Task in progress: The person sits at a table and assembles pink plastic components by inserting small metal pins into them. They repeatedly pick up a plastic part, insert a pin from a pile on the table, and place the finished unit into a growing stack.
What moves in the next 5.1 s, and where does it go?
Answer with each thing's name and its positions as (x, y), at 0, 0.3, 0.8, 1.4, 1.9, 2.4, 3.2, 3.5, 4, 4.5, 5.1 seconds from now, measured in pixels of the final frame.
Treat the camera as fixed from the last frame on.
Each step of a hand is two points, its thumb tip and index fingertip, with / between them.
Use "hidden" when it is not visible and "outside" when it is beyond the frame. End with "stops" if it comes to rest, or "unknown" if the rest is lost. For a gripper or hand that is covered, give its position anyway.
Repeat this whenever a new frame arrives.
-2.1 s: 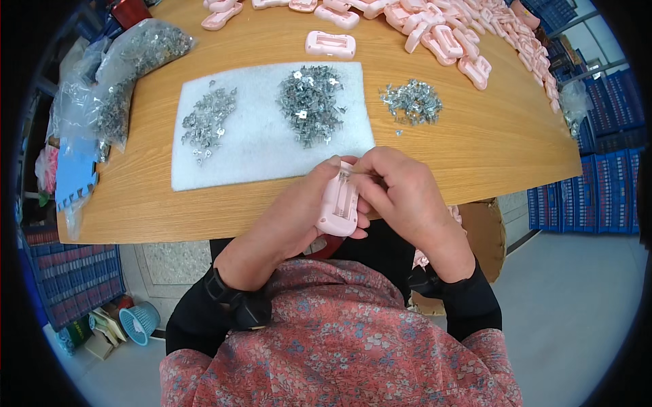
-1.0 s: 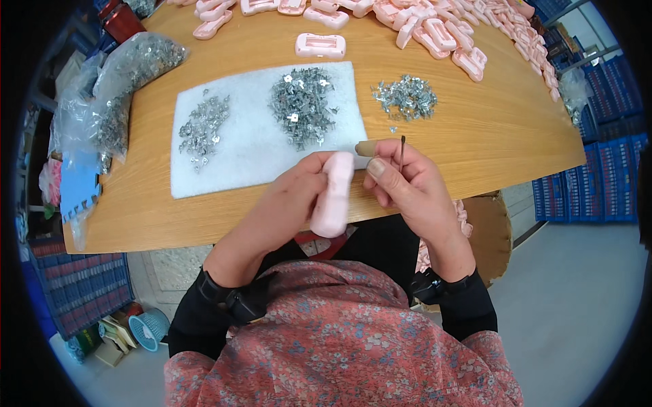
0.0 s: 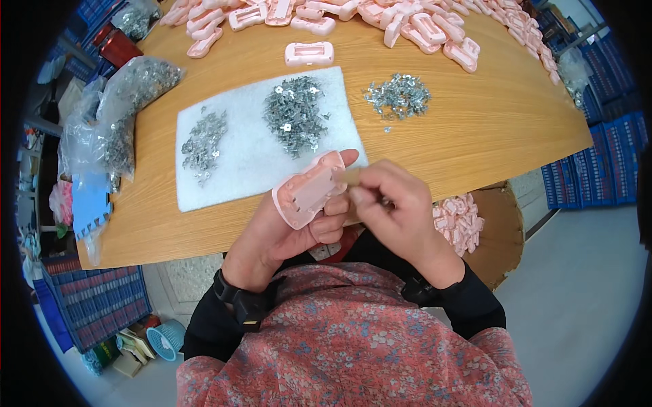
pink plastic casing: (310, 189) (329, 197) (468, 231) hidden hidden hidden hidden hidden hidden hidden hidden
pink plastic casing: (309, 53) (309, 53) (309, 53) (305, 42) (227, 82) (270, 194) (327, 175) (318, 170) (320, 176) (313, 152) (336, 201)
small thin screwdriver: (385, 200) (386, 167) (496, 225) (483, 205) (398, 123) (398, 118) (408, 127) (392, 177) (391, 148) (379, 166) (402, 197)
small metal contact clip: hidden hidden hidden hidden hidden hidden (380, 143) (353, 165) (360, 163) (352, 193) (361, 213)
left hand: (316, 159)/(358, 162) (336, 174)/(373, 189) (321, 81)/(331, 80) (303, 59)/(302, 36) (237, 66)/(244, 55) (281, 186)/(292, 158) (347, 165)/(350, 144) (343, 163)/(341, 137) (328, 153)/(342, 141) (276, 124)/(322, 107) (347, 179)/(366, 169)
right hand: (355, 200)/(352, 185) (353, 191)/(350, 178) (485, 229)/(485, 229) (465, 195)/(466, 191) (397, 129)/(398, 123) (398, 128)/(398, 119) (386, 144)/(391, 145) (368, 174)/(373, 166) (368, 169)/(372, 169) (362, 194)/(362, 192) (377, 214)/(374, 202)

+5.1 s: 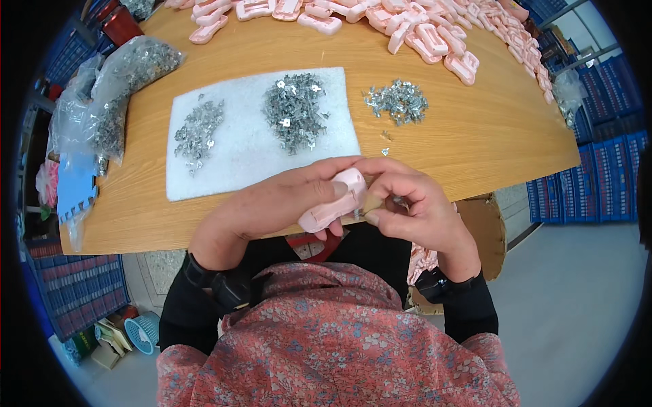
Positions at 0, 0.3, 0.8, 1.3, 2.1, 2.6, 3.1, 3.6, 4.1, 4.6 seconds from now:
pink plastic casing: (333, 200) (333, 190) (337, 192) (336, 193) (339, 197) (348, 206) (314, 176) (310, 173) (327, 176) (297, 168)
small thin screwdriver: (398, 201) (395, 183) (360, 175) (371, 167) (369, 156) (383, 167) (383, 189) (343, 205) (397, 182) (378, 181)
small metal contact clip: (358, 214) (356, 176) (344, 173) (345, 177) hidden hidden hidden hidden hidden hidden
left hand: (347, 179)/(364, 171) (327, 163)/(355, 162) (331, 165)/(352, 164) (330, 165)/(349, 159) (331, 169)/(353, 163) (338, 190)/(355, 166) (316, 151)/(347, 154) (319, 150)/(345, 149) (332, 173)/(345, 139) (311, 157)/(329, 145)
right hand: (373, 216)/(371, 204) (367, 184)/(370, 178) (360, 181)/(368, 176) (354, 178)/(357, 173) (353, 173)/(355, 179) (361, 183)/(363, 178) (359, 189)/(352, 166) (338, 202)/(335, 185) (356, 200)/(347, 191) (375, 200)/(385, 167)

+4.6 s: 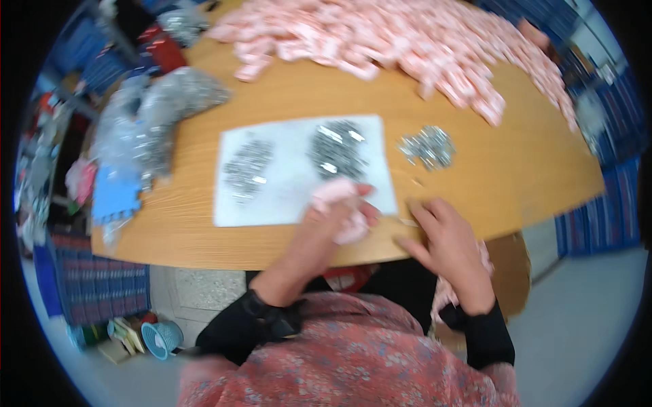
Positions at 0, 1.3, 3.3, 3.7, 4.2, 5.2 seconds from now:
pink plastic casing: (339, 210) (360, 213) (365, 209) (378, 222) (387, 247) (379, 243)
small thin screwdriver: (410, 223) hidden (412, 225) (440, 208) (440, 226) (405, 233)
small metal contact clip: hidden hidden (383, 245) (409, 230) (414, 243) (393, 231)
left hand: (352, 201)/(368, 190) (370, 204)/(384, 196) (335, 181)/(383, 176) (352, 205)/(380, 196) (383, 234)/(404, 235) (377, 215)/(399, 216)
right hand: (406, 240)/(417, 210) (415, 260)/(424, 233) (390, 246)/(389, 244) (415, 230)/(413, 229) (419, 244)/(422, 242) (405, 238)/(412, 232)

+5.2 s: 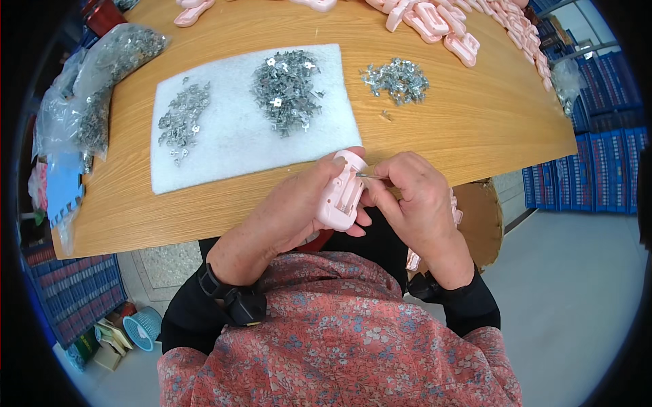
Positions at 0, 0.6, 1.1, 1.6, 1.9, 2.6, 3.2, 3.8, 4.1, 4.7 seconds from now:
pink plastic casing: (342, 190) (349, 197) (352, 204) (305, 186) (310, 195) (246, 186) (266, 144) (276, 144) (289, 162) (303, 172)
small thin screwdriver: (373, 177) (410, 157) (408, 163) (382, 171) (388, 150) (346, 95) (357, 124) (346, 130) (354, 135) (307, 147)
small metal contact clip: hidden hidden hidden hidden hidden hidden (316, 123) (311, 153) (310, 134) (301, 147)
left hand: (338, 157)/(364, 158) (346, 171)/(361, 153) (351, 184)/(360, 160) (308, 158)/(343, 165) (315, 166)/(349, 175) (237, 163)/(272, 141) (270, 132)/(280, 119) (298, 151)/(285, 106) (271, 131)/(297, 118) (289, 139)/(312, 132)
right hand: (374, 183)/(382, 176) (376, 174)/(373, 167) (373, 180)/(369, 175) (345, 176)/(341, 150) (355, 168)/(353, 159) (340, 104)/(343, 95) (325, 132)/(329, 121) (322, 156)/(324, 150) (319, 142)/(324, 136) (316, 152)/(324, 142)

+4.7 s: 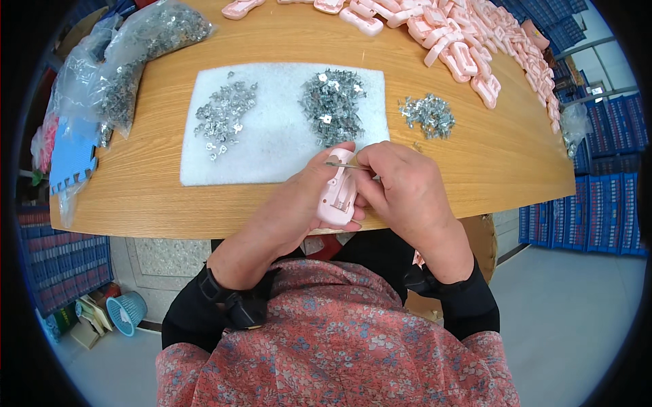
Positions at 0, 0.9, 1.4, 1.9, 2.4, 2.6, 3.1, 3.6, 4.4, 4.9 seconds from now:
pink plastic casing: (338, 188) (350, 208) (332, 205) (343, 206) (445, 231) hidden hidden hidden hidden hidden
pink plastic casing: (361, 21) (361, 21) (361, 21) (361, 21) (361, 21) (361, 21) (368, 23) (312, 46) (304, 14) (348, 176)
small thin screwdriver: (351, 167) (390, 163) (397, 168) (409, 174) (440, 210) (447, 219) (459, 235) (468, 230) (478, 223) (420, 145)
left hand: (334, 156)/(349, 151) (345, 184)/(355, 157) (339, 175)/(368, 185) (351, 182)/(389, 189) (369, 207)/(382, 197) (369, 183)/(379, 175) (360, 30)/(367, 27) (305, 42)/(320, 31) (315, 6)/outside (360, 183)/(365, 143)
right hand: (359, 172)/(368, 164) (369, 181)/(365, 182) (364, 190)/(361, 180) (383, 189)/(371, 173) (468, 229)/(462, 225) (486, 251)/(482, 251) (464, 234)/(460, 230) (469, 229)/(465, 227) (470, 218)/(467, 214) (423, 152)/(425, 146)

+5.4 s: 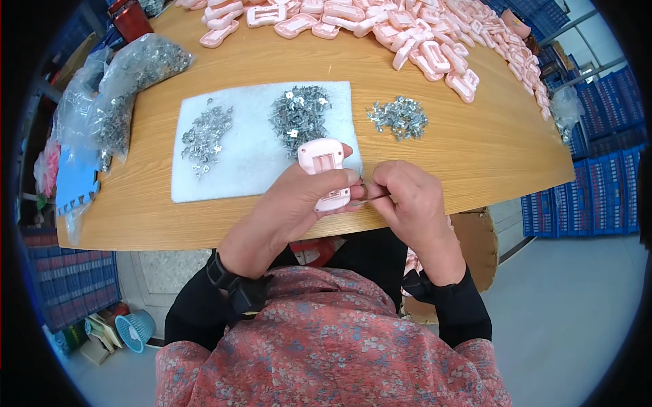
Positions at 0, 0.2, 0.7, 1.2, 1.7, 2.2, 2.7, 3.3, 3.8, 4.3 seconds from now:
pink plastic casing: (325, 175) (323, 175) (327, 181) (329, 198) (334, 200) (347, 205) (335, 198) (315, 192) (341, 185) (332, 224)
small thin screwdriver: (372, 198) (385, 202) (389, 180) (382, 183) (340, 183) (385, 168) (399, 174) (371, 212) (358, 216) (402, 200)
small metal contact clip: (360, 181) (359, 183) (360, 193) (342, 176) (335, 178) hidden hidden hidden hidden hidden
left hand: (352, 177)/(348, 152) (350, 181)/(347, 156) (354, 194)/(353, 164) (306, 146)/(359, 167) (316, 153)/(359, 173) (327, 162)/(347, 167) (332, 182)/(349, 169) (321, 167)/(349, 170) (335, 171)/(345, 155) (342, 198)/(362, 200)
right hand: (373, 188)/(379, 182) (374, 193)/(382, 185) (372, 199)/(372, 201) (357, 183)/(358, 174) (352, 188)/(353, 178) (361, 184)/(360, 183) (373, 183)/(367, 176) (348, 206)/(345, 190) (339, 220)/(352, 189) (370, 201)/(370, 179)

